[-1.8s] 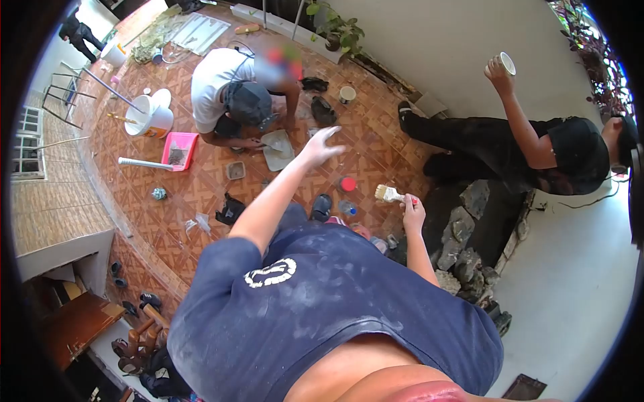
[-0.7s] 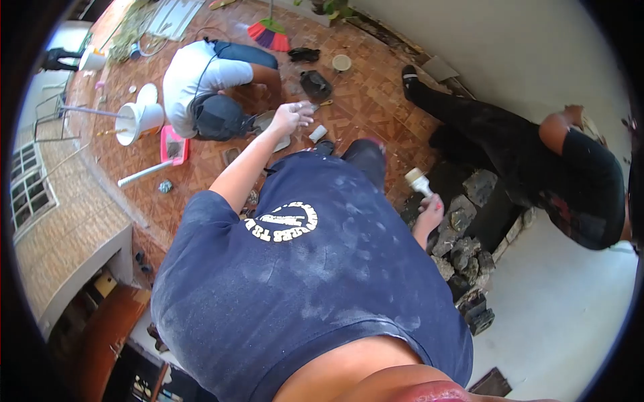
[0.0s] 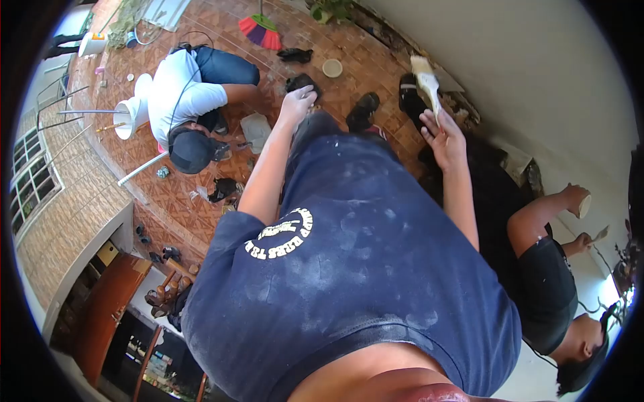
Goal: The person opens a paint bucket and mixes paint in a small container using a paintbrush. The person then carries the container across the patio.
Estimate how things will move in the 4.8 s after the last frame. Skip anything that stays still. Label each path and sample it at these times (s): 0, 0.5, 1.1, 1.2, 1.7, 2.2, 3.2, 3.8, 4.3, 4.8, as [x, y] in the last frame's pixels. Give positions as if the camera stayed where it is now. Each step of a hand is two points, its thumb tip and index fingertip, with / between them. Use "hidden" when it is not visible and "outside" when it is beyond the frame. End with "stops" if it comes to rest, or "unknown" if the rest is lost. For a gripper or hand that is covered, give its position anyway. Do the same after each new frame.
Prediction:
paintbrush with pale handle: [429, 86] [434, 78] [410, 109] [412, 120] [424, 160] [429, 181] hidden [420, 168] [399, 126] [404, 150]
small white plastic tub with blue label: [332, 68] [332, 68] [334, 68] [334, 68] [384, 50] [542, 93] [589, 188] [549, 111] [341, 42] [336, 55]
left hand: [310, 91]/[312, 89] [350, 76]/[344, 77] [344, 69]/[326, 56] [344, 68]/[327, 54] [389, 56]/[382, 22] [541, 114]/[567, 58] [590, 202]/[622, 171] [548, 106]/[571, 56] [353, 48]/[341, 20] [345, 65]/[335, 47]
right hand: [443, 113]/[435, 107] [432, 107]/[432, 105] [405, 117]/[408, 120] [408, 128]/[411, 131] [418, 170]/[420, 179] [422, 192]/[418, 201] [570, 179]/[574, 166] [412, 178]/[412, 187] [397, 136]/[397, 146] [401, 158]/[402, 164]

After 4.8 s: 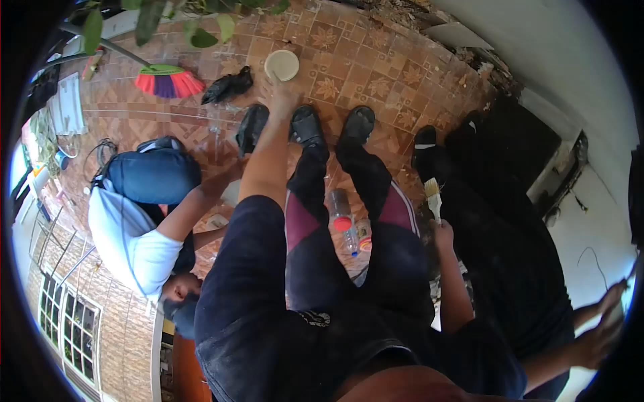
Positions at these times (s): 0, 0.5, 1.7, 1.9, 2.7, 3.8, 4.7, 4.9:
paintbrush with pale handle: [434, 201] [452, 277] [475, 373] [470, 309] [484, 288] [481, 285] [460, 258] [453, 283]
right hand: [432, 219]/[434, 224] [441, 297]/[440, 301] unknown

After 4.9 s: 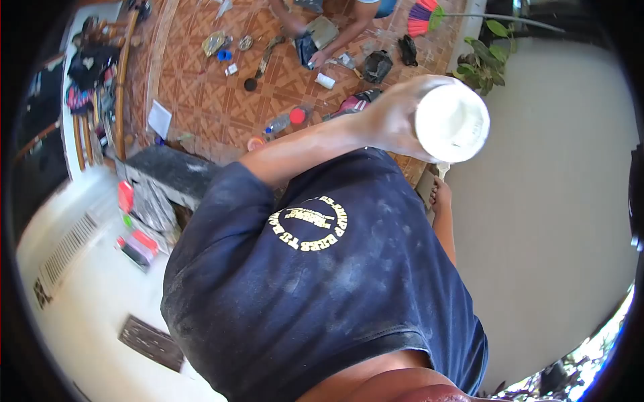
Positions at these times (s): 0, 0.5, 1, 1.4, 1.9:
paintbrush with pale handle: [443, 171] [416, 132] [393, 92] [302, 31] [156, 43]
small white paint container: [451, 123] [203, 136] [140, 158] [130, 174] [81, 160]
left hand: [438, 162]/[453, 88] [240, 140]/[194, 124] [163, 147]/[139, 155] [147, 162]/[137, 171] [89, 146]/[88, 159]
right hand: [436, 176]/[435, 182] [418, 146]/[422, 152] [403, 110]/[409, 116] [313, 40]/[319, 41] [164, 41]/[167, 40]

